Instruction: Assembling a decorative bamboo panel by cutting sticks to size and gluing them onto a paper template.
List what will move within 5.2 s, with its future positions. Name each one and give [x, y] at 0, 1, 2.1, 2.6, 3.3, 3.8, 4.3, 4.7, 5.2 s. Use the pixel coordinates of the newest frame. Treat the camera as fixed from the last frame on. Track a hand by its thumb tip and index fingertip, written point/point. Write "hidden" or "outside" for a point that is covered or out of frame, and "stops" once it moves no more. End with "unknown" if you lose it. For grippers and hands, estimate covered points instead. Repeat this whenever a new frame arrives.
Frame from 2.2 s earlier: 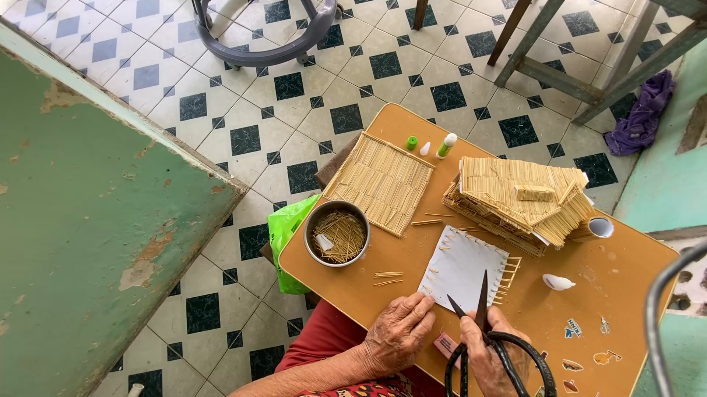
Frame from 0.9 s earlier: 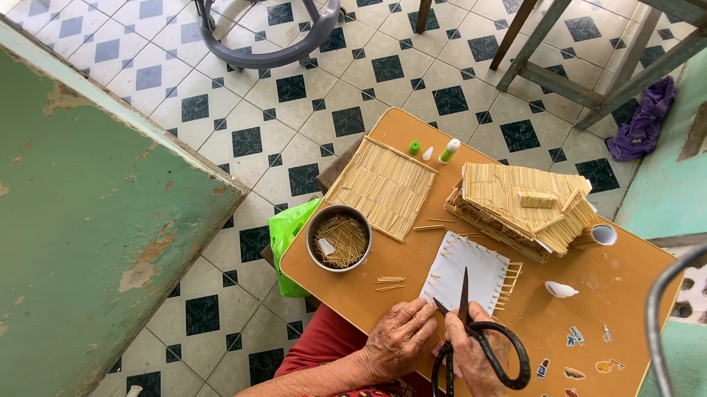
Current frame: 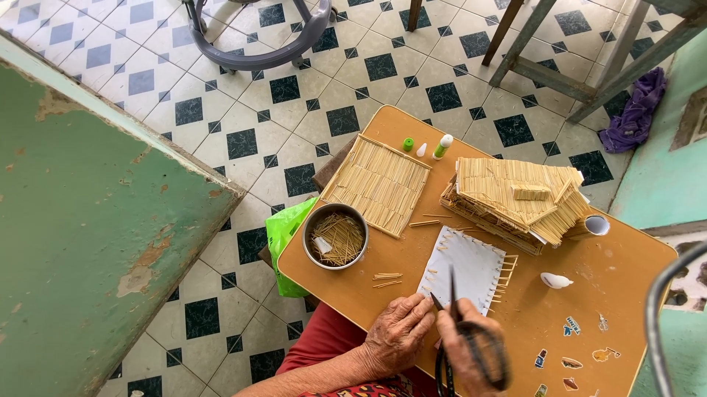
large black scissors: [456, 322] [538, 378] outside [550, 394] [517, 360] [514, 336] [517, 337] [517, 341] [545, 387]
thin short bamboo stick: [387, 283] [387, 283] [387, 283] [387, 283] [387, 283] [387, 283] [390, 280] [393, 277] [421, 326]
left hand: [424, 326]/[435, 309] [420, 329]/[433, 319] outside [497, 388]/[501, 382] [461, 394]/[470, 385] [386, 285]/[385, 269] [381, 269]/[381, 279] [386, 268]/[384, 275] [409, 320]/[409, 320]
right hand: [442, 312]/[443, 317] [524, 359]/[539, 353] unknown

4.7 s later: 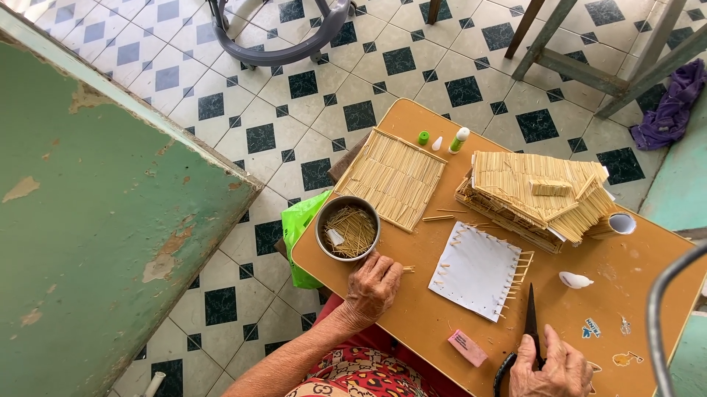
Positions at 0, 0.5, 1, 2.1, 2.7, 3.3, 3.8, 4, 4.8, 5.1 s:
large black scissors: [531, 340] [537, 373] stops
thin short bamboo stick: [405, 271] [432, 321] [440, 327] [474, 282] [467, 285] [476, 279] [478, 286] [478, 290] [465, 289] [459, 287]
thin short bamboo stick: hidden hidden hidden [419, 259] [446, 269] [470, 276] [472, 284] [473, 288] hidden hidden
left hand: [399, 263]/[397, 269] [421, 315]/[420, 315] [421, 304]/[419, 296] [415, 253]/[409, 256] [442, 265]/[448, 265] [475, 278]/[472, 276] [474, 289]/[474, 290] [474, 294]/[474, 292] [470, 282]/[468, 282] [462, 281]/[461, 281]
right hand: [530, 334]/[549, 327] [438, 336]/[447, 319] [450, 331]/[448, 327] [473, 274]/[476, 273] [469, 277]/[472, 273] [477, 279]/[479, 272] [483, 286]/[486, 277] [483, 288]/[484, 282] [460, 292]/[468, 287] [457, 287]/[462, 281]

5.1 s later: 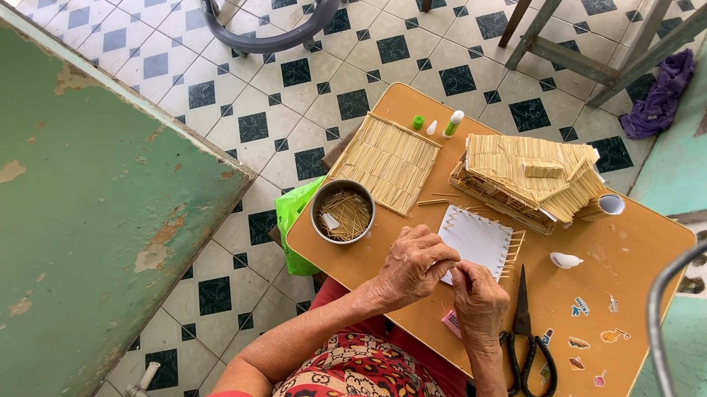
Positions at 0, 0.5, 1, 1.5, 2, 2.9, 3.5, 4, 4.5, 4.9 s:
thin short bamboo stick: [455, 265] [456, 267] [453, 294] [450, 295] [445, 277] [442, 271] [442, 270] [441, 282] [444, 281] [443, 274]
thin short bamboo stick: hidden hidden [446, 295] hidden hidden hidden hidden hidden [436, 281] [438, 290]
left hand: [458, 260]/[457, 260] [455, 259]/[456, 258] [453, 297]/[448, 296] [449, 292]/[447, 293] [425, 280]/[437, 273] [425, 281]/[437, 269] [422, 283]/[438, 269] [441, 284]/[440, 282] [433, 275]/[434, 275] [429, 284]/[428, 286]
right hand: [452, 267]/[458, 262] [456, 270]/[462, 264] [456, 298]/[455, 293] [449, 300]/[452, 295] [451, 273]/[454, 274] [448, 266]/[452, 273] [448, 265]/[452, 273] [443, 285]/[445, 284] [454, 281]/[454, 280] [449, 273]/[452, 272]

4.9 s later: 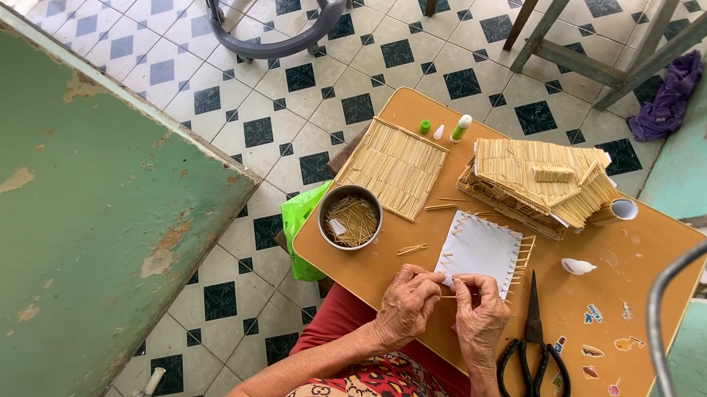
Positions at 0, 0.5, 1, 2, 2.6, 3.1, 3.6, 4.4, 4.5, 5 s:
thin short bamboo stick: [447, 298] [446, 298] [443, 299] [441, 303] [439, 306] [443, 303] [441, 286] [469, 298] [469, 296] [463, 289]
left hand: [438, 292]/[437, 293] [436, 293]/[433, 296] [434, 294]/[433, 296] [429, 295]/[427, 302] [425, 298]/[425, 304] [436, 297]/[435, 298] [436, 287]/[435, 290] [443, 291]/[448, 277] [446, 290]/[455, 279] [452, 273]/[449, 280]
right hand: [458, 280]/[461, 279] [456, 280]/[458, 281] [454, 283]/[459, 290] [449, 278]/[456, 282] [450, 281]/[454, 290] [452, 284]/[454, 281] [450, 283]/[454, 280] [483, 296]/[479, 296] [481, 299]/[479, 293] [468, 288]/[470, 287]

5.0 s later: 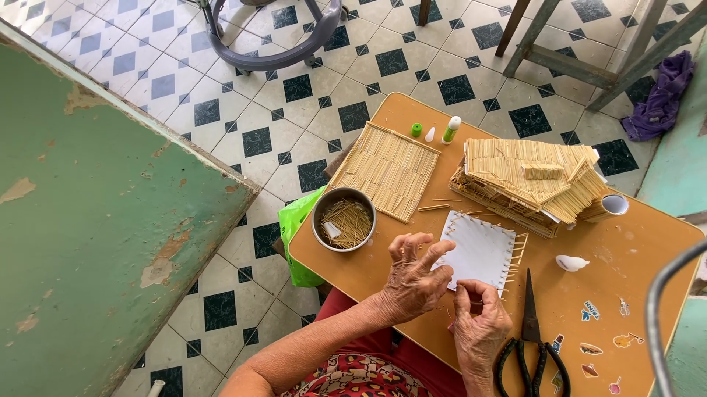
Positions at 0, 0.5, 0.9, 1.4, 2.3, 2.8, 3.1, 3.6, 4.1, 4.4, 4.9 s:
thin short bamboo stick: [456, 287] [452, 275] [452, 273] [453, 272] [448, 271] hidden hidden hidden hidden hidden [441, 276]
left hand: [444, 270]/[441, 277] [447, 272]/[441, 275] [442, 269]/[442, 273] [444, 272]/[442, 271] [439, 268]/[438, 269] [438, 267]/[439, 273] [436, 270]/[442, 272] [439, 268]/[439, 273] [437, 269]/[439, 274] [436, 270]/[440, 275] [433, 289]/[439, 277]
right hand: [460, 285]/[463, 284] [456, 276]/[455, 277] [454, 274]/[454, 275] [453, 275]/[454, 275] [448, 275]/[450, 273] stops

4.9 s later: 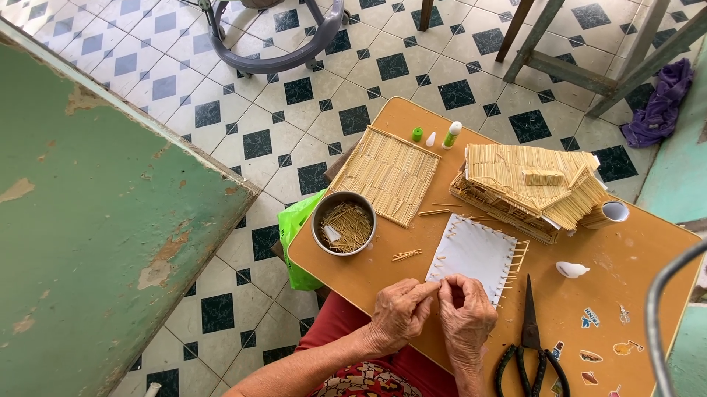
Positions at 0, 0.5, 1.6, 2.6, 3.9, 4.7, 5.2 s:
left hand: [433, 295]/[439, 283] [435, 275]/[443, 275] [444, 276]/[441, 280] [429, 289]/[433, 286] [436, 271]/[432, 288] [443, 274]/[435, 292] [442, 276]/[436, 292]

